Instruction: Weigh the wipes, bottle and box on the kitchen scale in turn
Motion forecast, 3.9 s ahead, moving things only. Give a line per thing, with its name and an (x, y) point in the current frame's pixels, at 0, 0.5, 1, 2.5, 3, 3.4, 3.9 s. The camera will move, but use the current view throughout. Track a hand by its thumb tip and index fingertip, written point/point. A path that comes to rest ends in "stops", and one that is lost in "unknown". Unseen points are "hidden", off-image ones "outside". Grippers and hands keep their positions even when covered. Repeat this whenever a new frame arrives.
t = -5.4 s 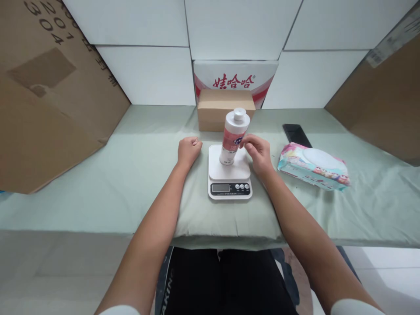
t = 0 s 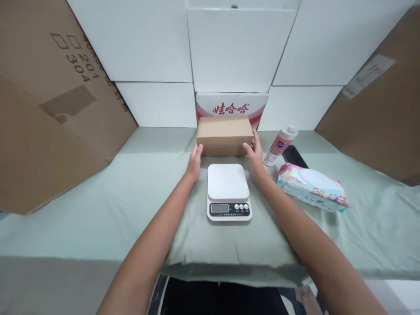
white bottle with pink label: (280, 144) (280, 144) (281, 145) (232, 158) stops
right hand: (243, 143)/(252, 127) (245, 147)/(256, 131) (264, 150)/(283, 137) (255, 164)/(255, 165) stops

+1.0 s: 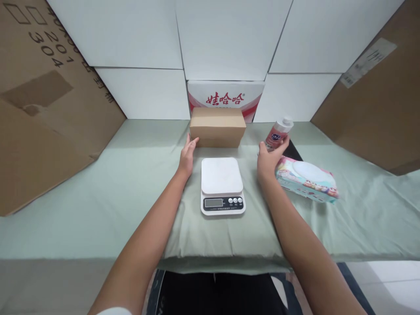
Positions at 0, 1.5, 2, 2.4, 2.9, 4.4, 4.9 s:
white bottle with pink label: (276, 136) (226, 151) (226, 151) (226, 151) (226, 151) hidden (270, 134)
left hand: (195, 140)/(200, 137) (183, 138)/(191, 138) (176, 138)/(181, 147) (179, 138)/(178, 153) (181, 140)/(177, 153) (182, 137)/(178, 153) (182, 136)/(178, 152)
right hand: (259, 143)/(279, 129) (250, 157)/(250, 158) stops

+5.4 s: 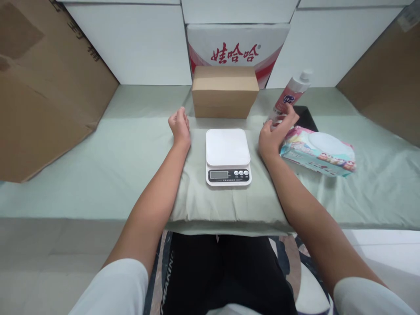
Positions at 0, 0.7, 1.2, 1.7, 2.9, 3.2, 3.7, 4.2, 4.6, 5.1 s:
left hand: (183, 99)/(179, 121) (183, 101)/(179, 122) (185, 105)/(180, 123) (186, 106)/(181, 123) (186, 103)/(181, 122) (186, 104)/(181, 123) (187, 104)/(182, 122) (186, 105)/(182, 123) (189, 105)/(183, 123) (194, 104)/(186, 124)
right hand: (268, 126)/(284, 102) (269, 125)/(280, 106) (269, 125)/(280, 107) (269, 124)/(279, 106) (269, 124)/(277, 108) (270, 124)/(277, 108) (270, 123)/(276, 109) (271, 123)/(279, 109) (272, 122)/(279, 109) (272, 116)/(278, 107)

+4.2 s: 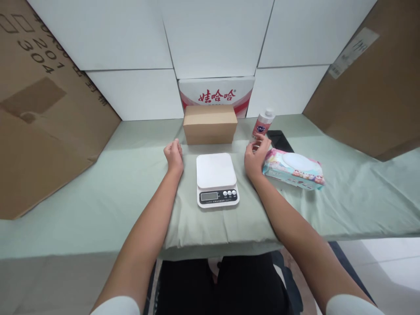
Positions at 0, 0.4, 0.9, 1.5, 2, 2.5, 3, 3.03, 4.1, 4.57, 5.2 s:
colorful pack of wet wipes: (293, 169) (293, 169) (293, 169) (296, 171) (270, 160) (218, 162) stops
left hand: (178, 137)/(174, 152) (180, 138)/(176, 152) (184, 137)/(178, 153) (280, 186)/(282, 153) (264, 180)/(263, 137) (210, 182)/(200, 147) (206, 183)/(196, 145) (201, 182)/(192, 143) (190, 175)/(190, 142) (197, 181)/(194, 144) (201, 182)/(197, 145)
right hand: (251, 147)/(255, 136) (251, 146)/(255, 136) (249, 142)/(253, 135) (312, 184)/(324, 161) (284, 178)/(296, 148) (227, 178)/(235, 148) (232, 172)/(237, 145) (238, 168)/(242, 143) (257, 150)/(250, 152) (249, 157)/(243, 151) (243, 172)/(238, 148)

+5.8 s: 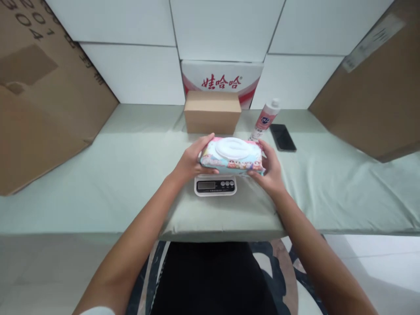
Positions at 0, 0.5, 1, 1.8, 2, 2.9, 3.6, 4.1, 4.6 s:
white bottle with pink label: (265, 120) (265, 120) (265, 120) (224, 130) (216, 136) (220, 138) (220, 138) (220, 138) (234, 132)
colorful pack of wet wipes: (232, 155) (306, 164) (302, 164) stops
left hand: (219, 176)/(216, 134) (282, 166)/(293, 144) (180, 133)/(178, 141) (183, 132)/(180, 141) (182, 132)/(180, 141) (177, 130)/(177, 138) (172, 130)/(169, 140) (255, 295)/(252, 293) (247, 280)/(243, 267)
right hand: (247, 175)/(258, 140) (314, 175)/(324, 156) (261, 132)/(280, 120) (213, 150)/(218, 138) (209, 157)/(212, 143) (247, 138)/(248, 141) (241, 143)/(241, 143) (241, 139)/(237, 140) (223, 144)/(230, 139)

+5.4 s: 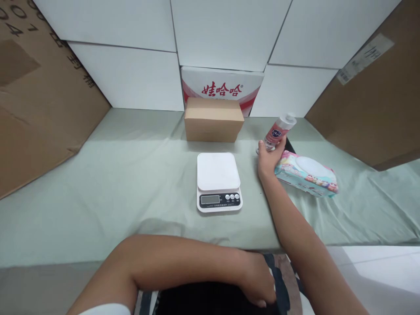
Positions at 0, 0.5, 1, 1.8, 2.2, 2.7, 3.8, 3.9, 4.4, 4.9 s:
white bottle with pink label: (276, 135) (279, 133) (279, 133) (279, 133) (279, 133) (279, 133) (279, 133) (280, 131) (277, 132) (230, 142)
small brown cardboard box: (214, 120) (214, 120) (225, 119) (223, 153) (224, 153) (225, 153) (214, 119) stops
left hand: outside/(258, 309) (192, 109)/(190, 111) (184, 138)/(188, 124) unknown
right hand: (261, 142)/(282, 133) (240, 135)/(245, 124) (245, 149)/(261, 124) (260, 177)/(271, 155) (279, 171)/(277, 163) (263, 176)/(267, 155) (251, 134)/(262, 120) (261, 135)/(280, 122) (264, 135)/(277, 132) (216, 158)/(223, 144)

